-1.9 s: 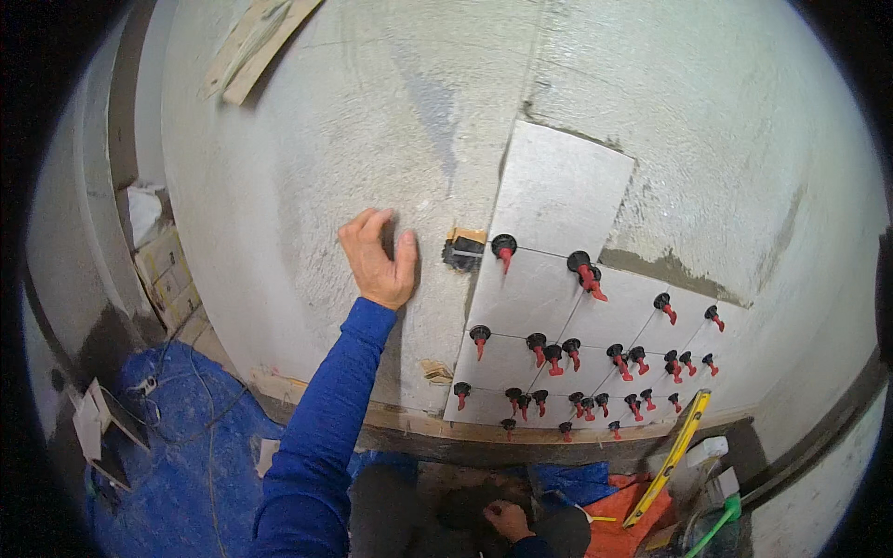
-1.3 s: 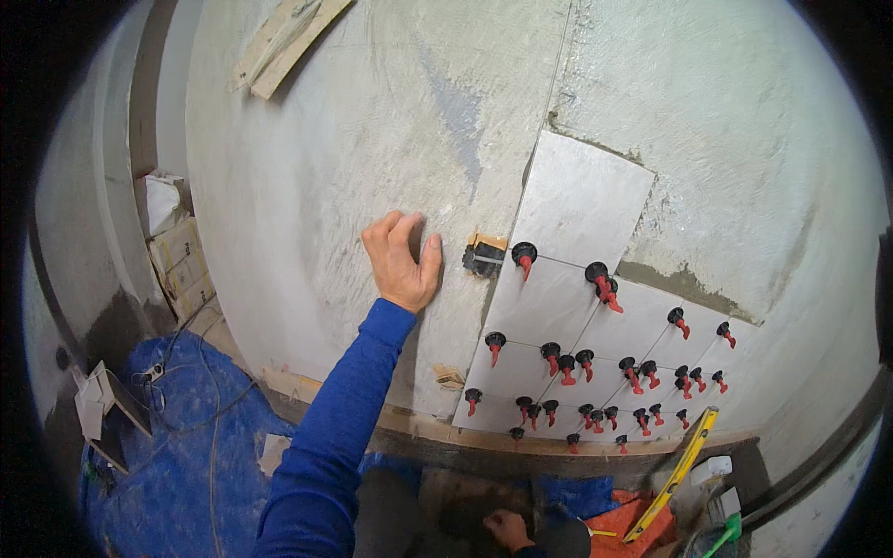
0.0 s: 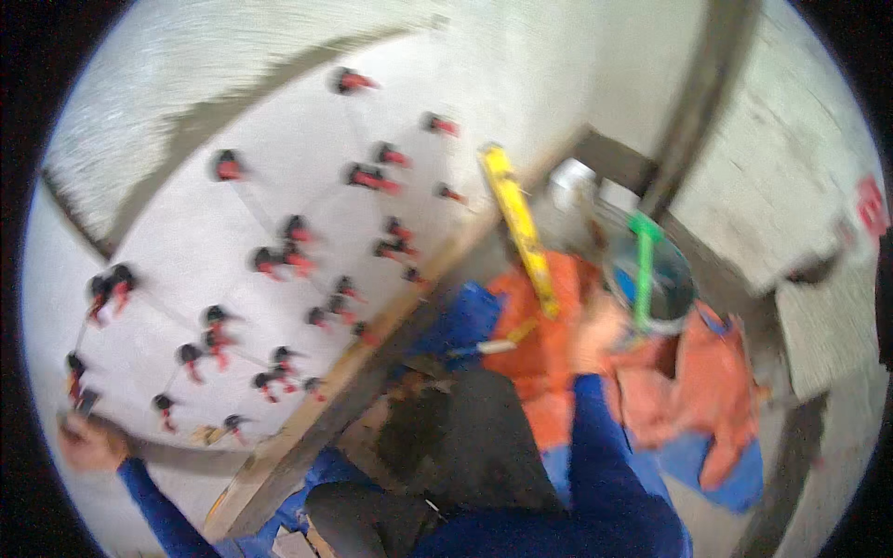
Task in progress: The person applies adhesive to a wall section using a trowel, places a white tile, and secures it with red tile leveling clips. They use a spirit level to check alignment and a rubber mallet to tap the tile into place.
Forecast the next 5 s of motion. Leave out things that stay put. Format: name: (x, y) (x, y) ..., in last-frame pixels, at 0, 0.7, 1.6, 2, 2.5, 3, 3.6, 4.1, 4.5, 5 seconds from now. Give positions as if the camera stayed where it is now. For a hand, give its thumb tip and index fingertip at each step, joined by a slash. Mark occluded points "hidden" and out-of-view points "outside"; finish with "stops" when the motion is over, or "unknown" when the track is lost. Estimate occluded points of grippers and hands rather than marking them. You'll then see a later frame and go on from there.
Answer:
green rubber mallet: (643, 268) (614, 193) (194, 261) (193, 257) (191, 261) (192, 252) (201, 257) (203, 280) stops
right hand: (590, 304)/(597, 301) (571, 240)/(606, 202) (250, 365)/(233, 250) (245, 359)/(236, 247) (244, 360)/(230, 247) (242, 359)/(230, 241) (253, 363)/(238, 249) (253, 382)/(237, 267) stops

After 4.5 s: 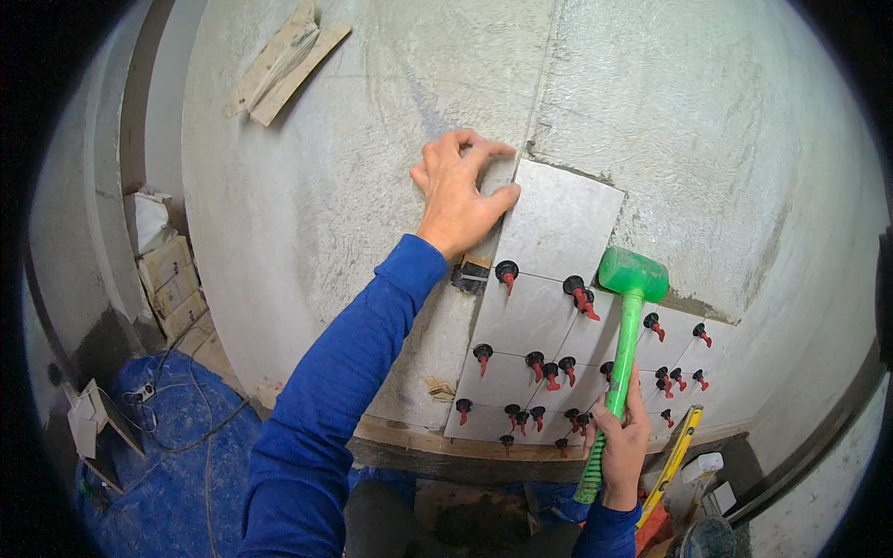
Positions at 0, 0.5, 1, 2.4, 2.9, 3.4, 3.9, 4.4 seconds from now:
green rubber mallet: (625, 354) (624, 357) (620, 355) outside (715, 545) (716, 546) (715, 538) (715, 538)
right hand: (599, 410)/(632, 365) (599, 412)/(631, 366) (594, 410)/(627, 364) outside (704, 550)/(702, 553) outside/(711, 550) outside outside

